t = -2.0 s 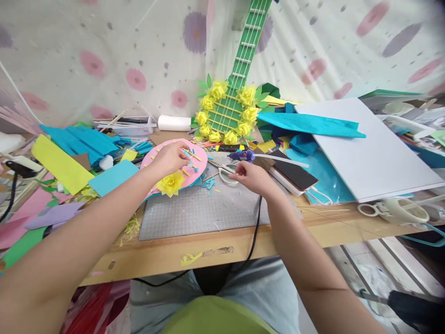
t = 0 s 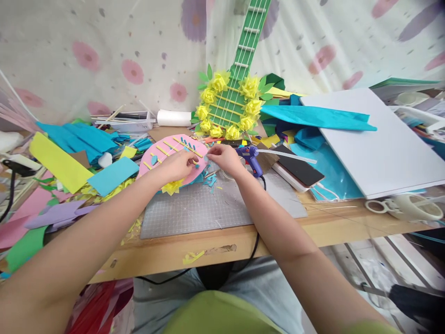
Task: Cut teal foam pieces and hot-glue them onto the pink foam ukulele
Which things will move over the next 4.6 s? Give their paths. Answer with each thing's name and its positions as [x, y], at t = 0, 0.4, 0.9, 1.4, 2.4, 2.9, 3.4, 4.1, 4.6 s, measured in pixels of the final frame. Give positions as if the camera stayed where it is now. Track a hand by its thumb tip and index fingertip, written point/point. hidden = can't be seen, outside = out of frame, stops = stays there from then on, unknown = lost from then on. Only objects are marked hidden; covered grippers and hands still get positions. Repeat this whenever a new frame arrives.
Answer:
small teal foam piece: [206, 158] [201, 162] [199, 163] [198, 165] stops
right hand: [208, 156]/[208, 156] [204, 160]/[204, 160] [202, 162]/[201, 162] [200, 163]/[200, 163] [202, 167]/[201, 160] stops

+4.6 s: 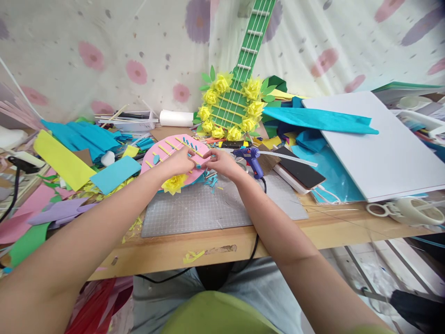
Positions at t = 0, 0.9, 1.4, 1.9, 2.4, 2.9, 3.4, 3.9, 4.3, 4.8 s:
small white-handled scissors: [241, 164] [241, 164] [241, 164] [227, 169] [228, 169] [226, 167] [223, 159] [218, 153] [213, 148] [217, 147]
left hand: [198, 167]/[195, 157] [199, 170]/[196, 160] [174, 146]/[167, 135] [179, 161]/[178, 156] [179, 162]/[176, 155] [178, 164]/[172, 154] [174, 158]/[173, 153] [174, 153]/[173, 150] [175, 154]/[172, 148] [186, 159]/[185, 153]
right hand: [204, 168]/[204, 160] [203, 168]/[204, 161] [214, 162]/[215, 156] [223, 161]/[222, 161] [223, 163]/[223, 165] [231, 170]/[230, 162] [226, 165]/[229, 159] unknown

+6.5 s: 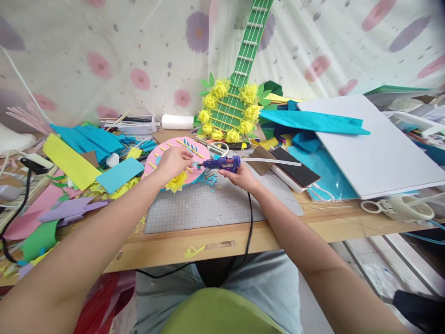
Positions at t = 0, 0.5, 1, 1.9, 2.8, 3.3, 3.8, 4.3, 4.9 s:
blue-purple hot glue gun: [226, 164] [238, 159] [250, 153] stops

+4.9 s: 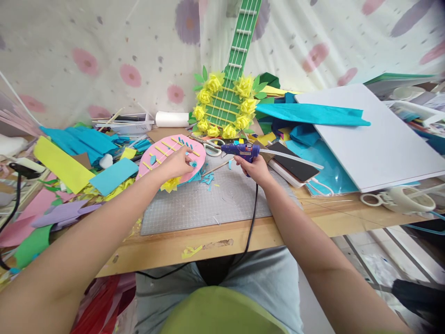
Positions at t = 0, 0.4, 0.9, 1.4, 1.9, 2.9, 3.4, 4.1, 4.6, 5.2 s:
blue-purple hot glue gun: [243, 150] [241, 153] [239, 155] [239, 155] [240, 155] [250, 148] [243, 161] [240, 163] [240, 163] [245, 153]
small teal foam piece: hidden hidden hidden [172, 155] [177, 155] [220, 166] [214, 171] [211, 172] [212, 172] [216, 168]
left hand: [191, 169]/[194, 154] [170, 149]/[168, 141] [176, 164]/[172, 162] [176, 160]/[171, 160] [180, 158]/[175, 163] [221, 167]/[218, 163] [216, 175]/[209, 166] [215, 175]/[209, 166] [215, 174]/[208, 166] [217, 170]/[215, 167]
right hand: [233, 156]/[239, 164] [233, 158]/[237, 165] [230, 160]/[235, 164] [230, 160]/[235, 164] [230, 160]/[235, 163] [241, 152]/[242, 161] [236, 169]/[244, 171] [234, 170]/[242, 173] [234, 170]/[241, 172] [237, 157]/[243, 163]

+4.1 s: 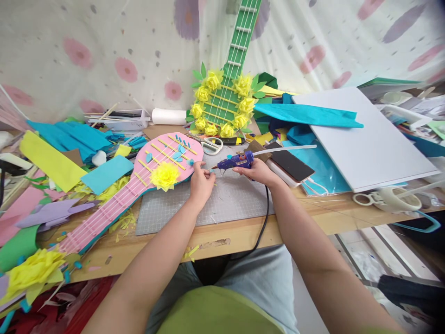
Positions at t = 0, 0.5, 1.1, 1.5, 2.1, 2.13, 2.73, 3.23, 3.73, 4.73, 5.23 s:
blue-purple hot glue gun: [238, 162] [238, 162] [243, 153] stops
small teal foam piece: [209, 171] [209, 170] [214, 167] [213, 167] [212, 167] [215, 167] [204, 162] [199, 168] [196, 167] [193, 164] [193, 165]
left hand: [213, 174]/[206, 165] [213, 173]/[205, 164] [215, 169]/[212, 166] [214, 169]/[213, 168] [214, 165]/[204, 167] [214, 164]/[204, 167] [168, 143]/[163, 145] [127, 154]/[122, 148] [131, 155]/[130, 151] [132, 156]/[136, 154] [133, 157]/[137, 154]
right hand: [232, 169]/[239, 172] [232, 169]/[239, 171] [235, 156]/[241, 162] [237, 162]/[250, 154] [220, 167]/[224, 167] [217, 167]/[220, 166] [206, 163]/[206, 161] [202, 168]/[202, 164] [197, 166]/[198, 164] [196, 167]/[197, 159] [196, 168]/[196, 159]

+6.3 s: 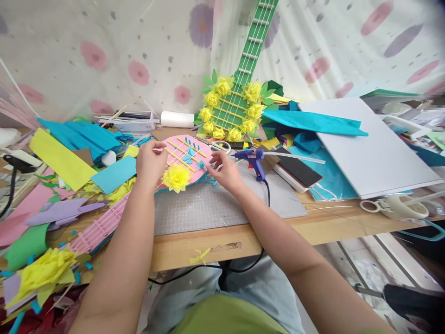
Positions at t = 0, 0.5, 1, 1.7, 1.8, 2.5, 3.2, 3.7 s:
blue-purple hot glue gun: [253, 159] [253, 159] [253, 159] [249, 158] [250, 158] [259, 147] [246, 158] [246, 158]
small teal foam piece: hidden hidden hidden [187, 153] [187, 153] [198, 158] [210, 163] [211, 164]
left hand: [164, 152]/[166, 148] [186, 157]/[184, 155] stops
right hand: [207, 167]/[211, 158] [233, 171]/[238, 175] unknown

